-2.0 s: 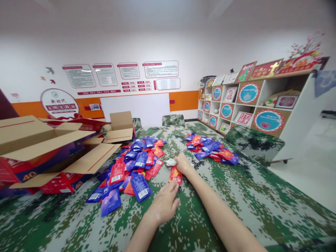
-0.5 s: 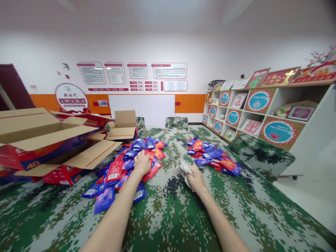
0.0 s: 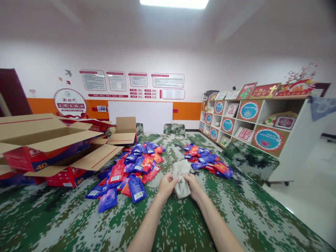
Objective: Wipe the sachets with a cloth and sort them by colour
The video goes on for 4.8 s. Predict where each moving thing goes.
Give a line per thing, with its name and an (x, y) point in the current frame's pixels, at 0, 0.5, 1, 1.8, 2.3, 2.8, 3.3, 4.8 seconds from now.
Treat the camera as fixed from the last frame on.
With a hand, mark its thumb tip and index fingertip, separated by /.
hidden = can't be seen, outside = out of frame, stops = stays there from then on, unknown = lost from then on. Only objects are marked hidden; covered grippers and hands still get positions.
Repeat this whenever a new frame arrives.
white cloth: (182, 178) (180, 184) (177, 189) (233, 192) (236, 200) (235, 191) (241, 201) (237, 194)
blue sachet: (136, 188) (136, 188) (136, 188) (136, 188) (136, 188) (136, 188) (136, 188) (161, 182)
left hand: (179, 177)/(175, 180) (176, 182)/(172, 185) (178, 185)/(175, 179) (201, 193)/(197, 184) (233, 214)/(235, 199) (248, 219)/(247, 202) (172, 178)/(172, 167) (162, 176)/(160, 163)
right hand: (183, 173)/(180, 172) (181, 182)/(182, 172) (187, 185)/(189, 171) (236, 188)/(235, 193) (239, 199)/(234, 184) (239, 197)/(234, 186) (232, 179)/(230, 172) (169, 165)/(166, 163)

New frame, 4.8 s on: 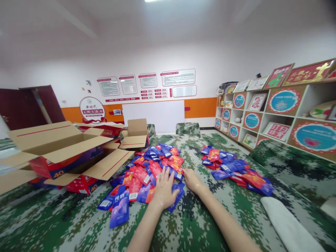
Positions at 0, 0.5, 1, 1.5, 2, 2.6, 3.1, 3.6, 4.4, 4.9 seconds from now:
red sachet: (175, 167) (175, 167) (185, 168) (190, 182) (190, 190) (188, 188) (188, 188) (186, 192) (183, 187) (182, 187)
red sachet: (155, 169) (155, 169) (155, 169) (155, 169) (155, 169) (155, 169) (152, 168) (188, 178) (193, 189) (192, 187)
blue sachet: (176, 196) (170, 184) (161, 187) stops
left hand: (178, 189)/(174, 171) (177, 188)/(174, 173) (183, 178)/(176, 160) (191, 183)/(183, 172) (190, 200)/(190, 185) (196, 211)/(192, 190) (192, 210)/(193, 192) (192, 211)/(193, 192) (198, 217)/(196, 195) (197, 217)/(196, 194)
right hand: (185, 173)/(181, 170) (185, 174)/(181, 165) (193, 167)/(187, 167) (199, 169)/(195, 170) (190, 179)/(191, 183) (189, 182)/(184, 176) (154, 179)/(157, 171) (194, 176)/(191, 164) (196, 198)/(195, 185) (196, 197)/(195, 184)

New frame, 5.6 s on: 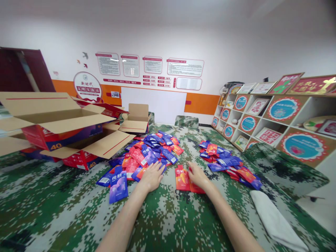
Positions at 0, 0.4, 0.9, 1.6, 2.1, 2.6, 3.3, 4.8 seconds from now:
red sachet: (182, 179) (182, 179) (182, 179) (184, 180) (179, 181) (176, 178) (175, 175) (169, 177)
red sachet: (195, 185) (195, 181) (195, 181) (195, 181) (195, 183) (187, 180) (184, 182) (182, 175)
red sachet: (177, 150) (177, 150) (176, 148) (205, 171) (212, 176) (212, 176) (212, 176) (198, 185)
left hand: (163, 176)/(166, 167) (161, 175)/(166, 167) (161, 175)/(166, 166) (183, 188)/(184, 174) (178, 192)/(182, 181) (175, 192)/(180, 181) (185, 195)/(187, 180) (200, 202)/(203, 184)
right hand: (189, 171)/(186, 162) (172, 160)/(172, 153) (177, 151)/(179, 147) (207, 174)/(208, 169) (194, 177)/(194, 173) (190, 175)/(186, 166) (188, 173)/(186, 171) (191, 169)/(185, 165)

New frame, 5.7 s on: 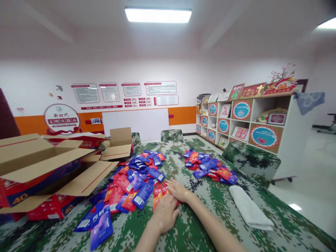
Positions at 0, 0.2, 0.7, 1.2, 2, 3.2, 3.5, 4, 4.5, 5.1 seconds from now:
red sachet: (175, 199) (171, 199) (168, 188) stops
red sachet: (194, 157) (194, 157) (194, 157) (191, 157) (179, 218) (179, 189) (179, 188) (177, 194) stops
left hand: (179, 212)/(181, 196) (174, 212)/(177, 197) (171, 212)/(177, 194) (168, 211)/(175, 189) (183, 211)/(181, 210) (172, 204)/(174, 189) (178, 208)/(182, 193) (179, 210)/(182, 194) stops
right hand: (167, 186)/(164, 183) (164, 187)/(160, 183) (183, 170)/(183, 166) (193, 160)/(195, 158) (178, 191)/(173, 181) (181, 183)/(183, 188) (181, 183)/(183, 188) (175, 186)/(171, 180) (174, 188)/(171, 182) (173, 185)/(170, 179)

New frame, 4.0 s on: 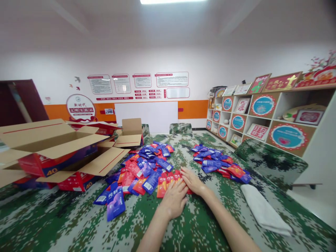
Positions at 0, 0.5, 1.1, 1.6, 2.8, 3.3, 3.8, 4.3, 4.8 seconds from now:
red sachet: hidden hidden hidden hidden (158, 156) (178, 158) (186, 169) (195, 180) (192, 183)
blue sachet: (165, 165) (165, 165) (165, 165) (161, 162) (188, 161) stops
right hand: (184, 177)/(180, 171) (183, 179)/(180, 173) (183, 176)/(180, 170) (164, 168)/(166, 159) (155, 158)/(157, 154) (183, 159)/(181, 159) unknown

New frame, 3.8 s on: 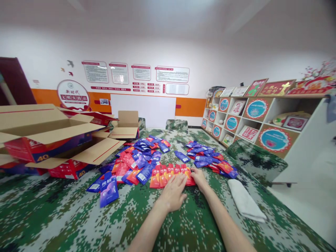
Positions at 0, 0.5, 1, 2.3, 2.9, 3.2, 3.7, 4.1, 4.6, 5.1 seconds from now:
red sachet: (179, 162) (187, 173) (184, 176) stops
red sachet: (166, 143) (166, 143) (166, 143) (166, 143) (166, 143) (166, 143) (168, 142) (170, 141) (161, 164) (161, 175)
blue sachet: (145, 174) (145, 174) (145, 174) (145, 170) (127, 175) (128, 180) (127, 181) stops
left hand: (186, 196)/(188, 177) (189, 196)/(190, 179) (189, 195)/(189, 180) (145, 176)/(144, 165) (122, 173)/(127, 171) (125, 175)/(127, 175) unknown

